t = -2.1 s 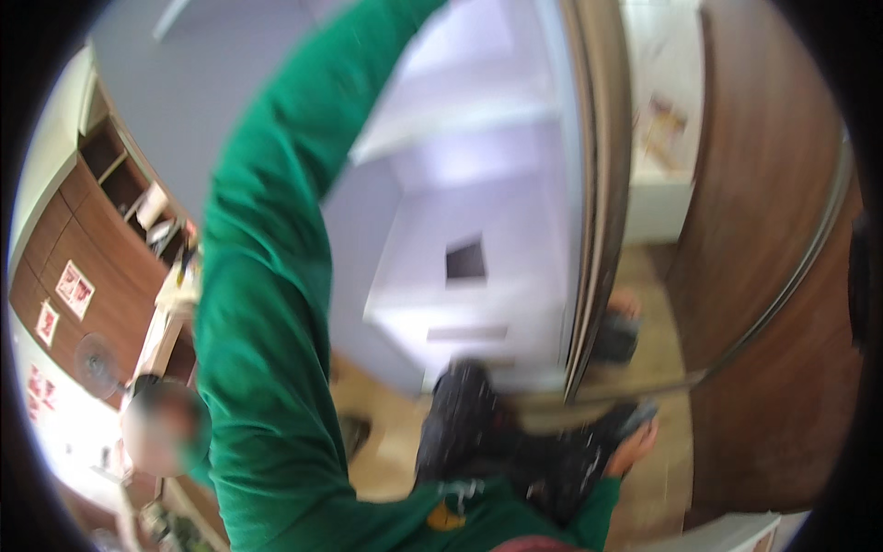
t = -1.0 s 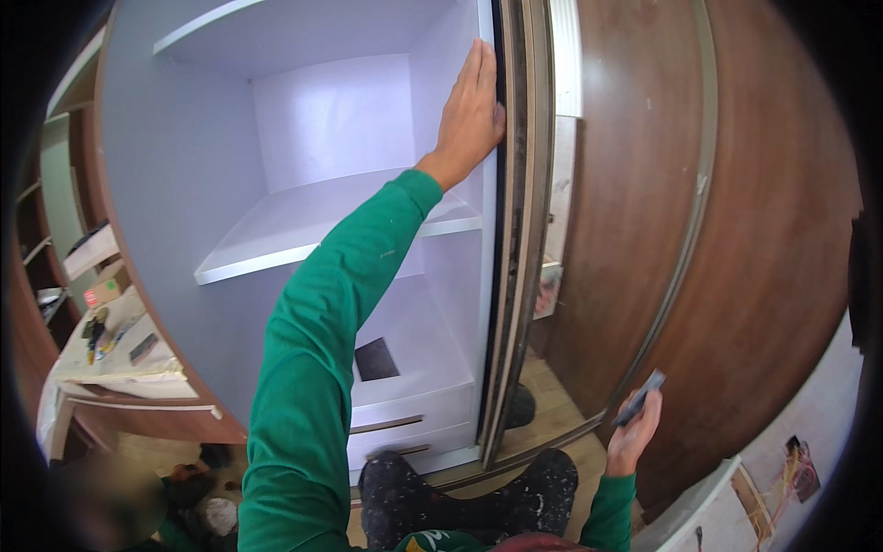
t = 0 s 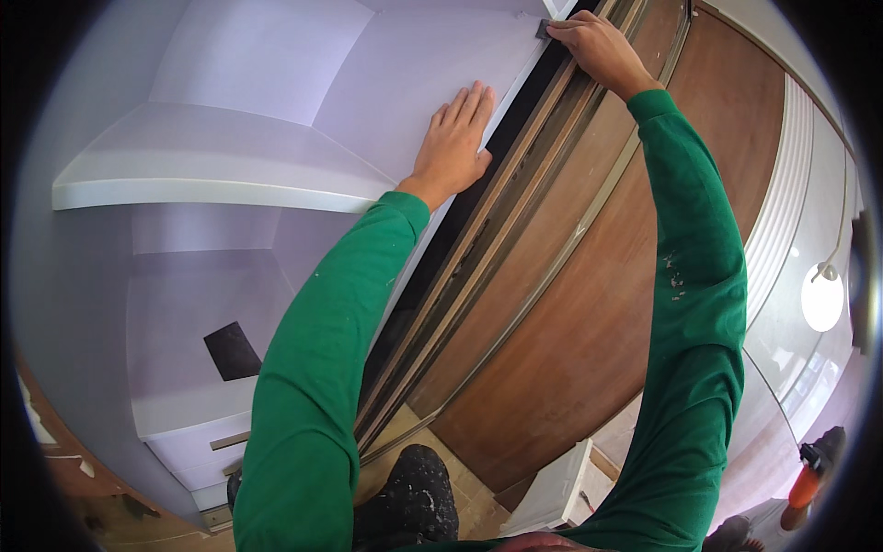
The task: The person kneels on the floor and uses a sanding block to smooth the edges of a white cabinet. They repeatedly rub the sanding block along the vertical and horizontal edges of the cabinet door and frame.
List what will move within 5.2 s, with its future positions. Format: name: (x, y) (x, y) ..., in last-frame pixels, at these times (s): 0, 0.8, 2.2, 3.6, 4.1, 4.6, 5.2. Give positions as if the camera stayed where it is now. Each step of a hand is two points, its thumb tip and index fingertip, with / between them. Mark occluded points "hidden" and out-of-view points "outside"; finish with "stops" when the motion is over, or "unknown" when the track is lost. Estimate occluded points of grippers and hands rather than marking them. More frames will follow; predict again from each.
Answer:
folded gray sandpaper: (546, 30) (541, 37) (574, 94) (681, 309) (691, 286) (713, 302) (716, 59)
left hand: (484, 151)/(487, 91) (484, 146)/(489, 89) (478, 147)/(486, 93) (519, 84)/(472, 68) (578, 66)/(535, 26) (607, 48)/(555, 7) outside
right hand: (570, 37)/(549, 23) (559, 44)/(540, 34) (603, 121)/(582, 92) (690, 304)/(682, 304) (702, 280)/(692, 280) (723, 295)/(714, 296) (728, 73)/(719, 52)

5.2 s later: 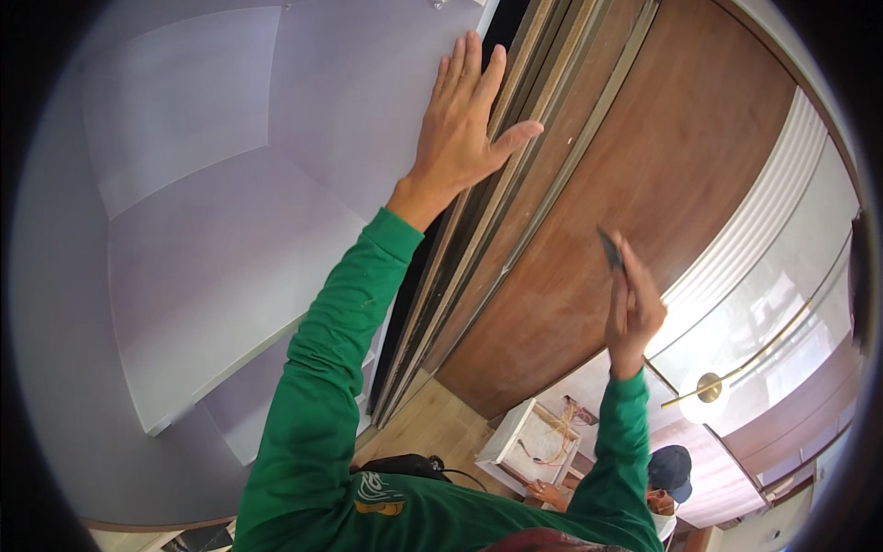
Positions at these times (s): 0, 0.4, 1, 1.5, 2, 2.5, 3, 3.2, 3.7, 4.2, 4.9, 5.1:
folded gray sandpaper: (610, 248) (513, 27) (453, 138) (435, 201) (447, 175) (430, 223) (447, 170) (438, 211) (448, 172) (442, 200) (446, 151) (437, 198)
left hand: (542, 135)/(500, 50) (435, 225)/(403, 175) (341, 273)/(312, 238) (339, 275)/(310, 241) (345, 277)/(317, 240) stops
right hand: (617, 269)/(619, 242) (523, 53)/(492, 30) (446, 186)/(432, 161) (437, 246)/(412, 212) (436, 250)/(412, 207) (428, 283)/(410, 234) (424, 260)/(412, 199) (431, 281)/(414, 224) (433, 250)/(416, 192) (436, 275)/(411, 221) (432, 242)/(417, 181) (427, 267)/(412, 208)

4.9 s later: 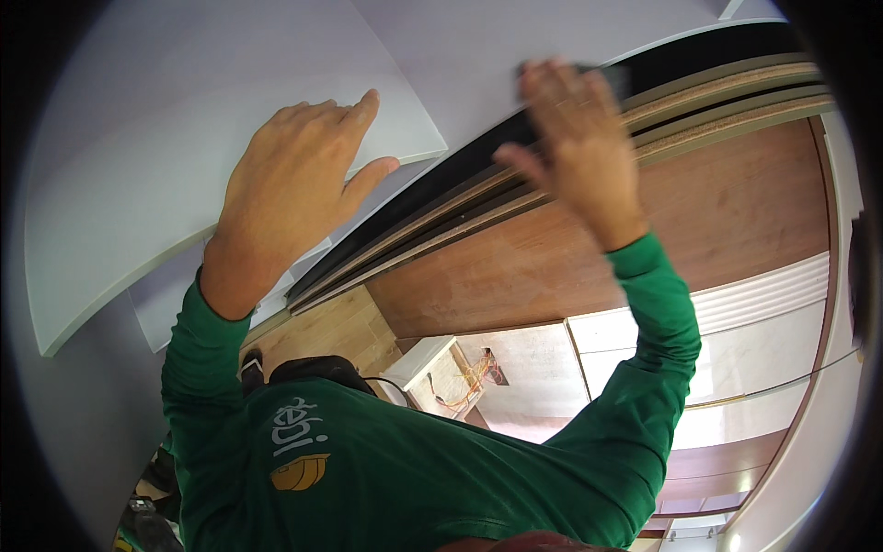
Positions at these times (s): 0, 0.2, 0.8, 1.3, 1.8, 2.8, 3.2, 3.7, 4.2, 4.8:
folded gray sandpaper: (574, 83) (527, 117) (682, 45) (682, 47) (634, 58) (469, 310) (460, 338) (488, 322) (475, 331) (476, 342)
left hand: (388, 157)/(369, 93) (387, 155)/(368, 94) (385, 163)/(371, 95) (385, 167)/(370, 97) (388, 164)/(370, 97) (411, 151)/(383, 80) (522, 161)/(475, 82) (710, 49)/outside (461, 124)/(411, 81) (632, 50)/outside
right hand: (497, 160)/(520, 89) (471, 182)/(492, 111) (603, 108)/(634, 33) (615, 77)/(651, 22) (559, 113)/(587, 46) (471, 324)/(457, 309) (469, 339)/(467, 326) (495, 322)/(491, 313) (480, 330)/(476, 321) (482, 342)/(478, 334)

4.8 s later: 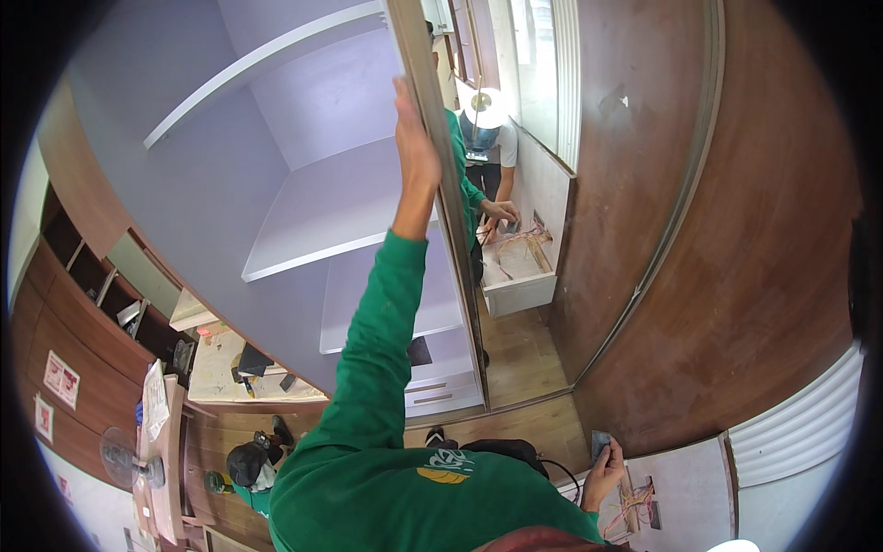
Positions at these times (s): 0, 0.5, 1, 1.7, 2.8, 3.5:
folded gray sandpaper: (600, 447) (592, 440) (579, 416) (620, 400) outside outside
left hand: (389, 100)/(414, 76) (395, 33)/outside (397, 10)/outside outside (350, 33)/(323, 33) (332, 27)/(314, 27)
right hand: (606, 448)/(607, 438) (601, 439)/(600, 430) (588, 415)/(588, 406) (628, 400)/(628, 389) outside outside

